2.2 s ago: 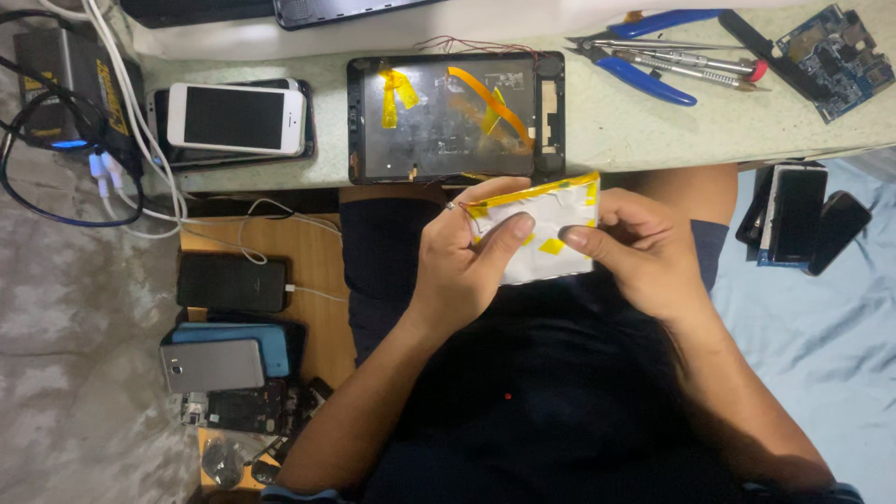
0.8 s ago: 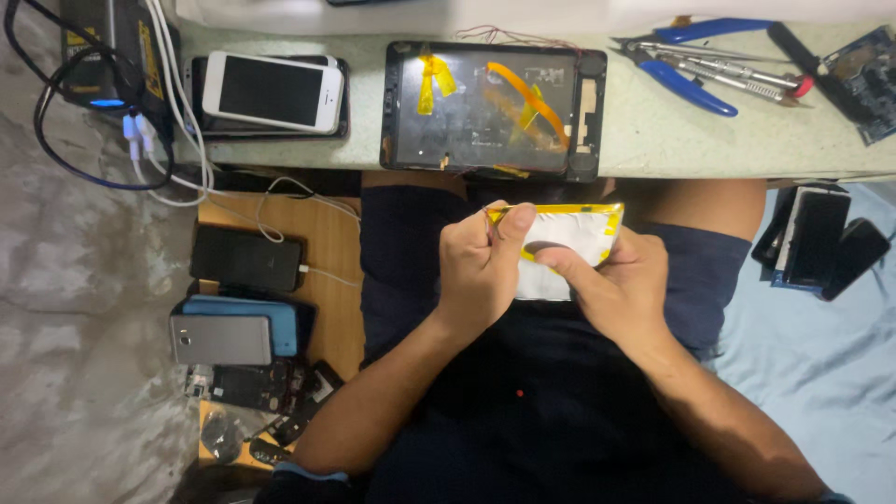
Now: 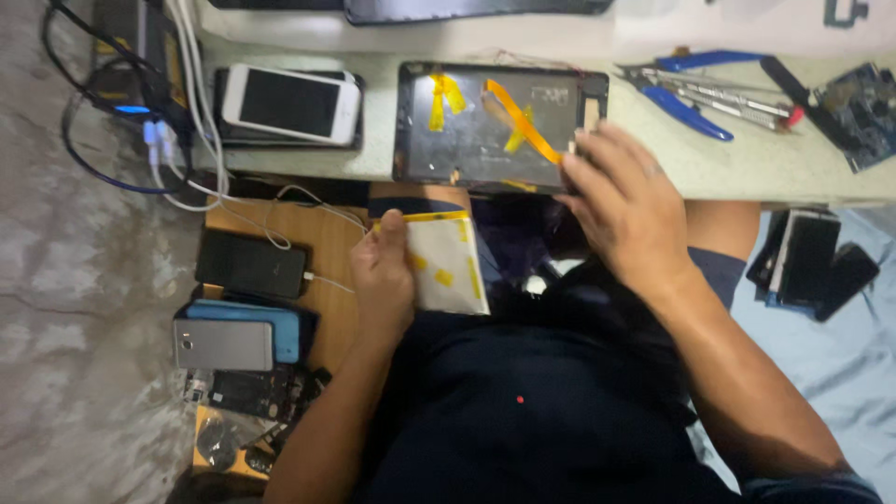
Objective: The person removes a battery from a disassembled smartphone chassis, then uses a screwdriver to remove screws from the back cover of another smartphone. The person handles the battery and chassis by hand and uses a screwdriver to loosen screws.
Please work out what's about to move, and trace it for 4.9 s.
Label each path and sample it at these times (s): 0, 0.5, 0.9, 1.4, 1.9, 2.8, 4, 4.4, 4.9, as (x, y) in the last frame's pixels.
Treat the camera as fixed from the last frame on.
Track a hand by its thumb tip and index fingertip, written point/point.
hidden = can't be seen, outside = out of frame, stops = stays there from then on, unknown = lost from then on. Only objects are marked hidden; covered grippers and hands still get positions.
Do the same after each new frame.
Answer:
silver pouch battery with yellow tape: (437, 263) (447, 293) (462, 287) (468, 240) (501, 203) (452, 207) (499, 250) (509, 227) (508, 187)
black tablet chassis with orange ribbon cable: (500, 126) (516, 115) outside outside hidden hidden outside stops
left hand: (391, 215)/(414, 242) (411, 241)/(422, 271) (428, 241)/(442, 264) (440, 211)/(454, 218) (478, 178)/(474, 168) (416, 162)/(418, 181) (470, 201)/(467, 230) (495, 212)/(492, 213) (490, 181)/(503, 175)
right hand: (568, 200)/(569, 158) (629, 156)/(637, 137) outside outside (530, 218)/(527, 208) (540, 397)/(505, 367) (520, 282)/(523, 293) (528, 265)/(524, 280) (551, 229)/(538, 255)

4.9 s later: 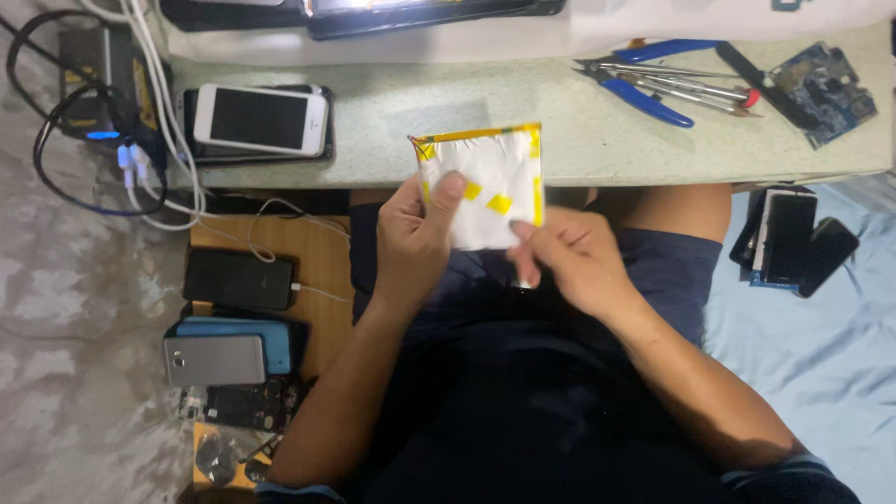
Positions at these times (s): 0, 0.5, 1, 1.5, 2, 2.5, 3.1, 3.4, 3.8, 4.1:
silver pouch battery with yellow tape: (480, 188) (446, 153) (406, 144) (423, 126) (418, 128) (414, 120) (424, 113) stops
left hand: (458, 184)/(473, 176) (453, 221)/(400, 167) (408, 197)/(398, 157) (416, 184)/(422, 162) (419, 184)/(401, 162) (419, 184)/(398, 145) (455, 229)/(404, 181) (471, 271)/(462, 257) (473, 261)/(466, 253) (472, 260)/(465, 253)
right hand: (523, 227)/(514, 253) (518, 181)/(514, 170) (465, 178)/(457, 146) (451, 193)/(437, 153) (445, 198)/(451, 150) (444, 215)/(447, 137) (592, 289)/(605, 274) (774, 292)/(779, 293) (766, 259)/(829, 259) (760, 269)/(818, 268)

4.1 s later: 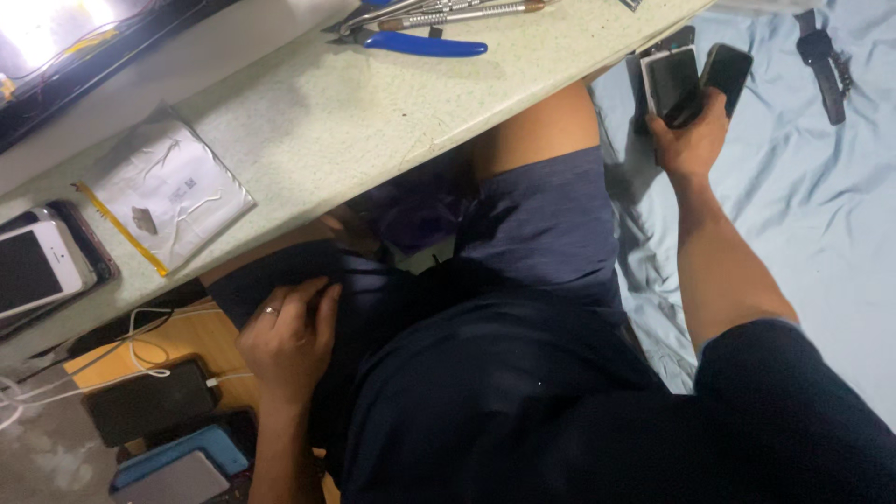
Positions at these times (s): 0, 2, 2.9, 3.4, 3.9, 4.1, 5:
silver precision screwdriver with red cap: (431, 6) (431, 6) (431, 6) (431, 6) (431, 6) (426, 26) (340, 39)
black-screen phone with exposed blue circuit board: (672, 84) (549, 185) stops
left hand: (332, 287)/(320, 286) (308, 278)/(296, 269) (258, 203)/(185, 183) (292, 199)/(225, 139) (295, 200)/(224, 140) (294, 200)/(226, 140) (298, 201)/(232, 140)
right hand: (652, 121)/(701, 92) (588, 177)/(595, 107) (332, 175)/(299, 137) (313, 184)/(278, 149) (445, 26)/(438, 21) (469, 13)/(467, 12) (328, 43)/outside

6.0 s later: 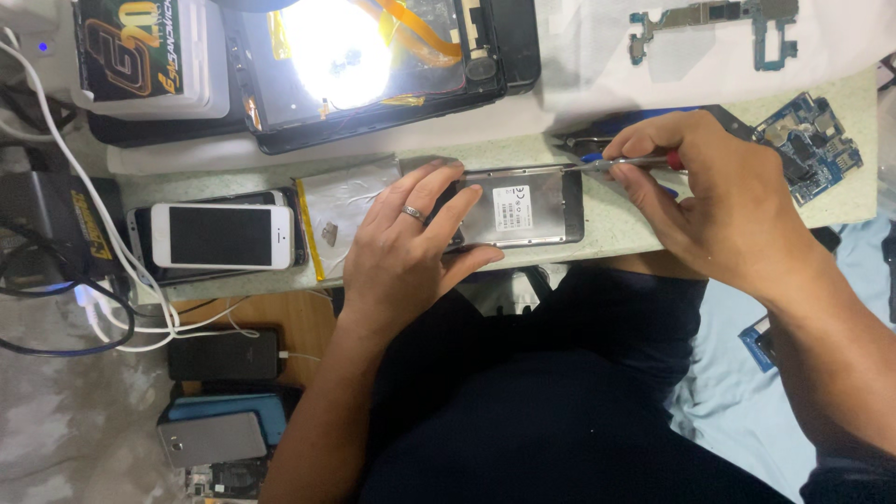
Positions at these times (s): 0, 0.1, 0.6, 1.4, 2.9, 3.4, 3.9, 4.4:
silver precision screwdriver with red cap: (630, 162) (629, 164) (622, 158) (610, 150) (584, 156) (578, 162) stops
left hand: (498, 259)/(472, 189) (498, 259)/(472, 189) (498, 258)/(470, 188) (497, 258)/(469, 188) (496, 255)/(467, 191) (494, 256)/(462, 193) (490, 251)/(463, 214) (492, 233)/(475, 218)
right hand: (614, 172)/(637, 140) (614, 174)/(637, 143) (572, 164)/(591, 143) (584, 170)/(612, 148) (572, 168)/(587, 120) (575, 171)/(584, 124) (571, 165)/(582, 120) (584, 163)/(597, 116)

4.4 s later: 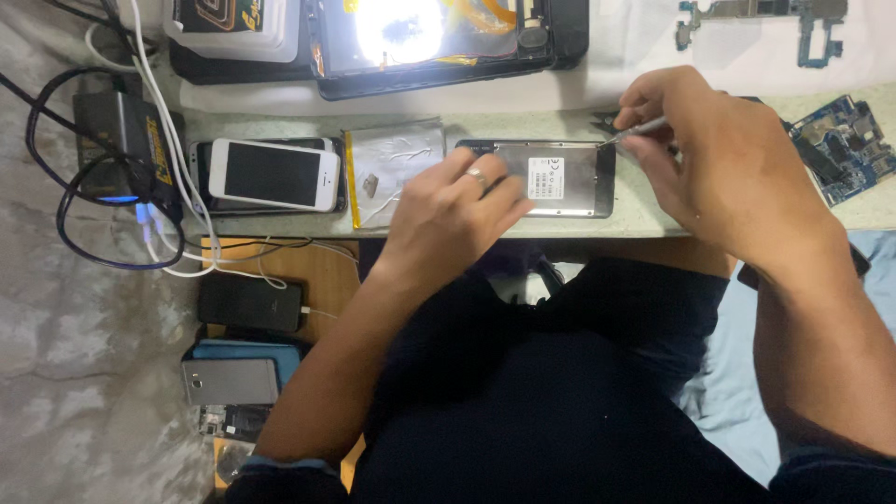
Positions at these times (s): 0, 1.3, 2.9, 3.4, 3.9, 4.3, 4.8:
silver precision screwdriver with red cap: (637, 129) (640, 178) (642, 179) (638, 183) (643, 182) (663, 144) (630, 130)
left hand: (530, 208)/(516, 193) (543, 150)/(550, 138) (599, 118)/(612, 108) outside outside (536, 212)/(524, 173) (529, 218)/(513, 179)
right hand: (630, 146)/(650, 99) (621, 182)/(663, 161) (629, 182)/(661, 169) (622, 192)/(654, 174) (627, 192)/(663, 175) (641, 140)/(673, 129) (605, 138)/(635, 119)

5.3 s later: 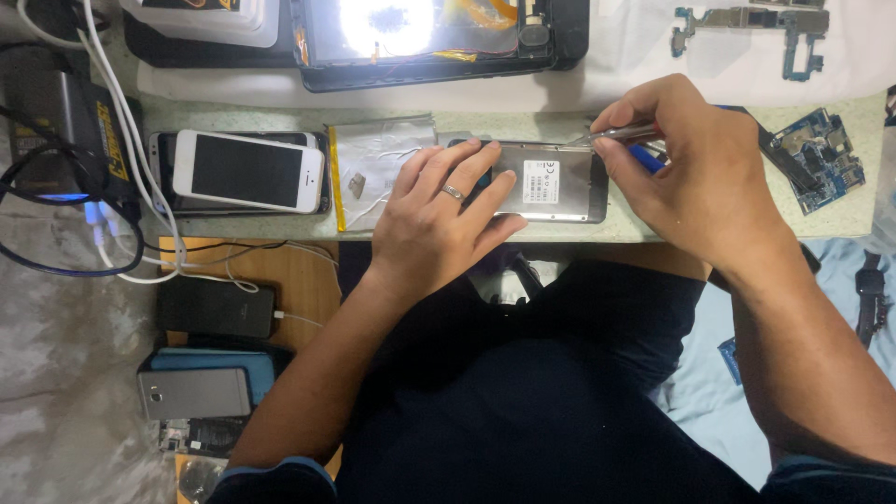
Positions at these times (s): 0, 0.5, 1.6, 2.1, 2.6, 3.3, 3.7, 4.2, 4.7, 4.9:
silver precision screwdriver with red cap: (620, 133) (621, 130) (589, 117) (603, 116) (605, 119) (610, 128) (620, 125) (588, 128) stops
left hand: (521, 219)/(506, 176) (522, 218)/(507, 177) (518, 218)/(505, 177) (516, 219)/(505, 177) (512, 218)/(509, 180) (515, 216)/(511, 184) (517, 214)/(509, 184) (539, 220)/(512, 180) stops
right hand: (607, 145)/(631, 118) (601, 138)/(629, 117) (581, 130)/(584, 98) (596, 131)/(607, 95) (598, 133)/(606, 100) (601, 143)/(601, 106) (606, 141)/(625, 106) (567, 141)/(585, 106) stops

